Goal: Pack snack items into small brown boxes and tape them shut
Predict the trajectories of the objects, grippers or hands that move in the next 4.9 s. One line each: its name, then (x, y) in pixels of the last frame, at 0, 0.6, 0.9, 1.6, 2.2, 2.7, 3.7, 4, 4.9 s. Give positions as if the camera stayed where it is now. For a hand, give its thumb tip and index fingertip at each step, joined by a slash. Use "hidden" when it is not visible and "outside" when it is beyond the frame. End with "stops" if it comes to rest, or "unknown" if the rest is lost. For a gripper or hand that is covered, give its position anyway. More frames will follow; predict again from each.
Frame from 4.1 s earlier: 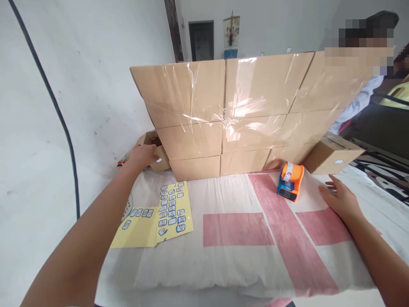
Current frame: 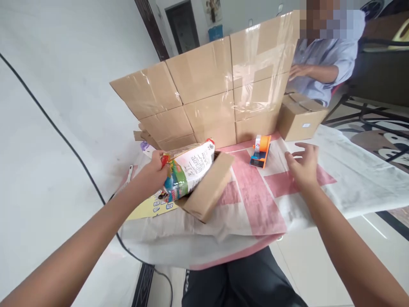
long brown cardboard box: (206, 186) (206, 186) (206, 186) (196, 187) (197, 186) (196, 185) (201, 174) (201, 175) (202, 166)
colorful snack bag: hidden (207, 170) (210, 170) (199, 176) (202, 175) (202, 176) hidden hidden hidden
right hand: (286, 154)/(294, 146) (276, 157)/(282, 148) (273, 158)/(278, 150) (267, 164)/(267, 163) (262, 168)/(262, 168) (229, 174)/(226, 147) (221, 166)/(216, 147) (221, 166)/(216, 149) (260, 150)/(261, 153)

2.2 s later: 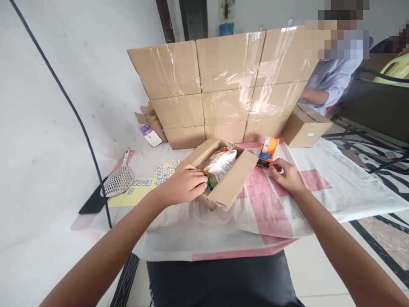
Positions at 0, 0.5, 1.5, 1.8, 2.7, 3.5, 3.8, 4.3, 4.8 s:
long brown cardboard box: (220, 176) (218, 175) (217, 167) (215, 167) (213, 160) (203, 160) stops
orange and blue tape dispenser: (268, 152) (268, 152) (268, 152) (268, 152) (267, 152) (273, 157) (270, 159) (262, 162) (265, 160)
left hand: (204, 184)/(198, 193) (185, 173)/(176, 164) (221, 187)/(212, 163) (217, 182)/(211, 164) (216, 169)/(214, 155) (257, 174)/(254, 171) (266, 178)/(261, 175) (263, 178)/(262, 180) (264, 179)/(263, 183)
right hand: (271, 168)/(270, 168) (247, 169)/(244, 142) (237, 160)/(232, 141) (237, 160)/(231, 143) (270, 151)/(268, 154) (278, 159)/(276, 166) (276, 166)/(275, 169) (269, 167)/(269, 168) (270, 164)/(272, 167)

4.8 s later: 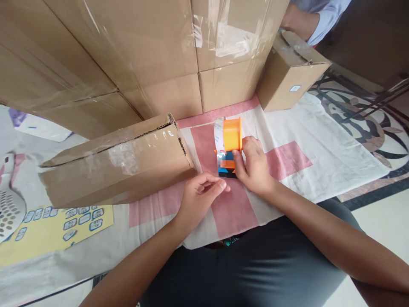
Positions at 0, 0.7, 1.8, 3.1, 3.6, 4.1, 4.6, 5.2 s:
long brown cardboard box: (121, 164) (121, 164) (121, 164) (121, 164) (121, 164) (121, 164) (121, 164) (118, 172)
orange and blue tape dispenser: (228, 147) (236, 147) (240, 149) (247, 129) stops
strip of clear tape: hidden (232, 179) (236, 183) (213, 167) (195, 170) (115, 155) (106, 152) (113, 151)
left hand: (226, 181)/(225, 187) (235, 187)/(231, 194) (237, 191)/(233, 199) (209, 177)/(209, 178) (198, 177)/(199, 176) (135, 174)/(88, 147) (109, 169)/(96, 151) (122, 189)/(131, 170)
right hand: (236, 151)/(239, 157) (240, 138)/(244, 149) (242, 135)/(248, 148) (229, 162)/(228, 137) (192, 166)/(195, 172) (107, 141)/(128, 149) (115, 136)/(120, 143) (120, 141)/(127, 141)

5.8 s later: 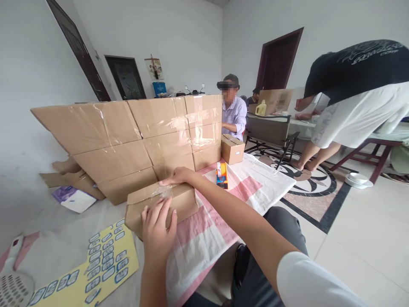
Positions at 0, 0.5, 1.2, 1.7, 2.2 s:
long brown cardboard box: (161, 207) (162, 206) (280, 164) (247, 154) (229, 145)
left hand: (173, 210)/(174, 197) (154, 223)/(152, 214) (262, 185)/(255, 170) (271, 212)/(270, 198) (268, 211)/(274, 201)
right hand: (161, 187)/(174, 181) (183, 187)/(183, 175) (281, 187)/(320, 169) (246, 165)/(269, 154) (230, 163)/(234, 160)

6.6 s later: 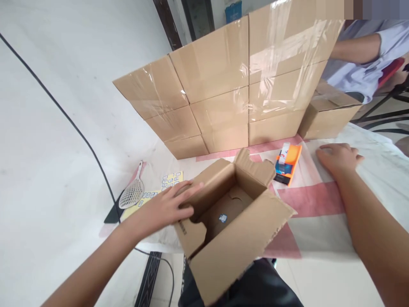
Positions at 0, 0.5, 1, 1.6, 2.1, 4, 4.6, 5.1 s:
orange and blue tape dispenser: (288, 164) (288, 164) (288, 164) (288, 164) (288, 164) (286, 164) (272, 163) (283, 161)
brown cardboard box with notched flaps: (230, 217) (227, 192) (227, 192) (227, 192) (227, 192) (216, 180) (217, 179) (216, 176)
purple and white packet: (167, 192) (199, 154) (205, 151) (173, 150) (230, 176) hidden hidden hidden
left hand: (175, 205)/(182, 213) (187, 180)/(192, 157) (201, 163)/(200, 156) (178, 166)/(164, 145) (224, 195)/(225, 167) (214, 195)/(207, 180) (213, 194)/(208, 179) (288, 189)/(269, 168)
right hand: (319, 150)/(318, 150) (321, 150)/(318, 151) (313, 144)/(312, 144) (298, 146)/(296, 143) (295, 147)/(293, 144) (286, 149)/(290, 153) (271, 153)/(275, 161) (291, 152)/(289, 163)

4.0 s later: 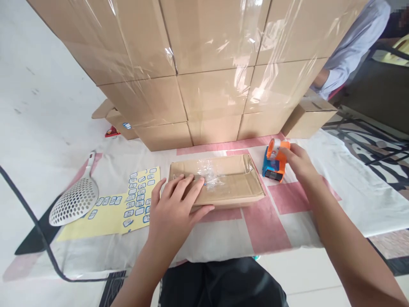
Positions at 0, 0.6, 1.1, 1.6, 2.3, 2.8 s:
orange and blue tape dispenser: (276, 160) (267, 160) (289, 158) (284, 153) (283, 153) (281, 158)
left hand: (212, 200)/(202, 181) (210, 199)/(205, 181) (293, 189)/(267, 165) (284, 172)/(288, 178) (284, 179)/(279, 177) (287, 187)/(280, 193)
right hand: (279, 145)/(280, 150) (268, 149)/(269, 157) (300, 149)/(291, 160) (288, 146)/(284, 156) (291, 141)/(286, 153) (293, 139)/(290, 154)

